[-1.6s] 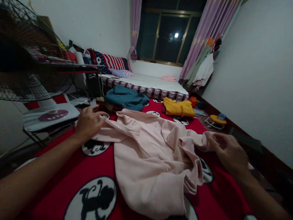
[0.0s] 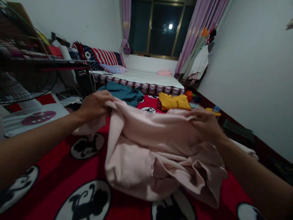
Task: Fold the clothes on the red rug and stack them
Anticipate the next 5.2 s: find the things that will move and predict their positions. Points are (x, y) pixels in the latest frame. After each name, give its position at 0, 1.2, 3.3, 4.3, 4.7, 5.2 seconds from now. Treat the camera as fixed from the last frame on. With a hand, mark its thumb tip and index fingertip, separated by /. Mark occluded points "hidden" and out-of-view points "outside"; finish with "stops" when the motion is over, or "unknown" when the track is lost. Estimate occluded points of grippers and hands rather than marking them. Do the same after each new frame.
pale pink sweatshirt: (156, 150) (148, 155) (145, 165) (148, 157) (151, 157) (145, 155)
left hand: (113, 109)/(116, 105) (103, 149)/(107, 140) (97, 142)/(97, 143) (143, 125)/(141, 119) stops
right hand: (188, 122)/(184, 118) outside/(185, 198) (198, 175)/(193, 177) (171, 154)/(167, 155) (200, 132)/(200, 129) (177, 152)/(172, 147)

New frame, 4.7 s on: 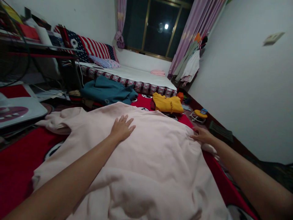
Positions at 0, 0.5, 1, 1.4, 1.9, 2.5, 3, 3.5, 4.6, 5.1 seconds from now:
pale pink sweatshirt: (142, 159) (137, 162) (138, 161) (136, 165) (138, 158) (141, 154) (136, 154) (136, 147) (141, 155) (140, 151)
right hand: (191, 134)/(191, 132) (171, 158)/(166, 152) (181, 144)/(181, 138) (181, 205)/(183, 203) (172, 134)/(165, 132) (163, 120)/(169, 115) (164, 123)/(162, 117) (170, 115)/(168, 112) (178, 124)/(180, 124) (167, 116)/(168, 111)

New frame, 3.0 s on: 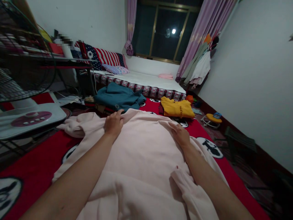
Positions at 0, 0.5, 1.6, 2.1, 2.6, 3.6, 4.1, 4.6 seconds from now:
pale pink sweatshirt: (144, 160) (144, 153) (149, 162) (148, 157) (146, 158) (144, 160) (149, 179) (147, 175)
left hand: (122, 118)/(123, 111) (131, 108)/(133, 106) (148, 130)/(148, 123) (149, 131)/(149, 123) (144, 126)/(142, 121) (87, 129)/(80, 126) (137, 67)/(140, 56) (106, 155)/(104, 141)
right hand: (174, 129)/(171, 122) (180, 120)/(177, 117) (189, 130)/(191, 130) (176, 122)/(177, 116) (158, 127)/(161, 125) (149, 135)/(151, 128) (133, 153)/(132, 152) (138, 143)/(132, 137)

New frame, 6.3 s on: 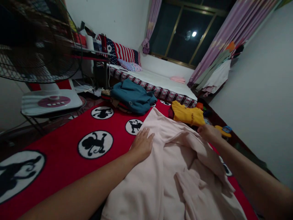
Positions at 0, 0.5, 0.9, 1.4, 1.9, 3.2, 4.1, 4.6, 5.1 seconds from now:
pale pink sweatshirt: (169, 164) (163, 156) (162, 158) (167, 179) (172, 175) hidden (173, 159) (171, 165) (179, 163)
left hand: (152, 141)/(154, 134) (152, 141)/(155, 134) (154, 142)/(155, 133) (155, 143)/(155, 134) (154, 143)/(155, 134) (171, 150)/(173, 145) (156, 134)/(155, 124) (151, 131)/(154, 122) (159, 123)/(160, 117)
right hand: (198, 130)/(197, 130) (157, 114)/(162, 110) (153, 109)/(155, 110) (161, 131)/(153, 126) (157, 205)/(141, 203) unknown

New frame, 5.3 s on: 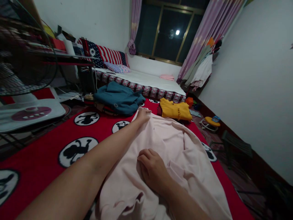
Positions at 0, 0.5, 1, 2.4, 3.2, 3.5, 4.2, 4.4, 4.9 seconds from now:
pale pink sweatshirt: (167, 158) (166, 160) (163, 159) (162, 167) (160, 176) (158, 173) (150, 175) (154, 174) (156, 178)
left hand: (148, 117)/(151, 111) (144, 115)/(147, 108) (144, 119)/(145, 106) (149, 133)/(148, 124) (146, 131)/(147, 124) (146, 132)/(146, 125) unknown
right hand: (142, 161)/(136, 161) (148, 156)/(145, 149) (153, 151)/(151, 142) outside/(119, 208) (217, 196)/(221, 196) (200, 201)/(195, 191) (166, 119)/(165, 108) (187, 148)/(188, 140) outside/(204, 208)

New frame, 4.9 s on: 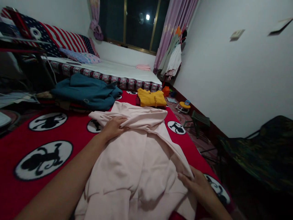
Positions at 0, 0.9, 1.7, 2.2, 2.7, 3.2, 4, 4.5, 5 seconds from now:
pale pink sweatshirt: (140, 159) (131, 150) (131, 154) (134, 149) (140, 145) (137, 144) (128, 148) (128, 149) (125, 163)
left hand: (129, 128)/(130, 121) (113, 87)/(106, 89) (133, 140)/(139, 144) (143, 128)/(144, 120) (143, 131)/(145, 124) (144, 132)/(145, 126) (111, 114)/(115, 106) (79, 104)/(76, 104) (143, 149)/(140, 146)
right hand: (179, 173)/(177, 167) (145, 170)/(144, 152) (159, 217)/(152, 209) (141, 139)/(139, 132) (155, 110)/(155, 105) (156, 99)/(155, 97) (126, 122)/(129, 116) (128, 119)/(129, 116) unknown

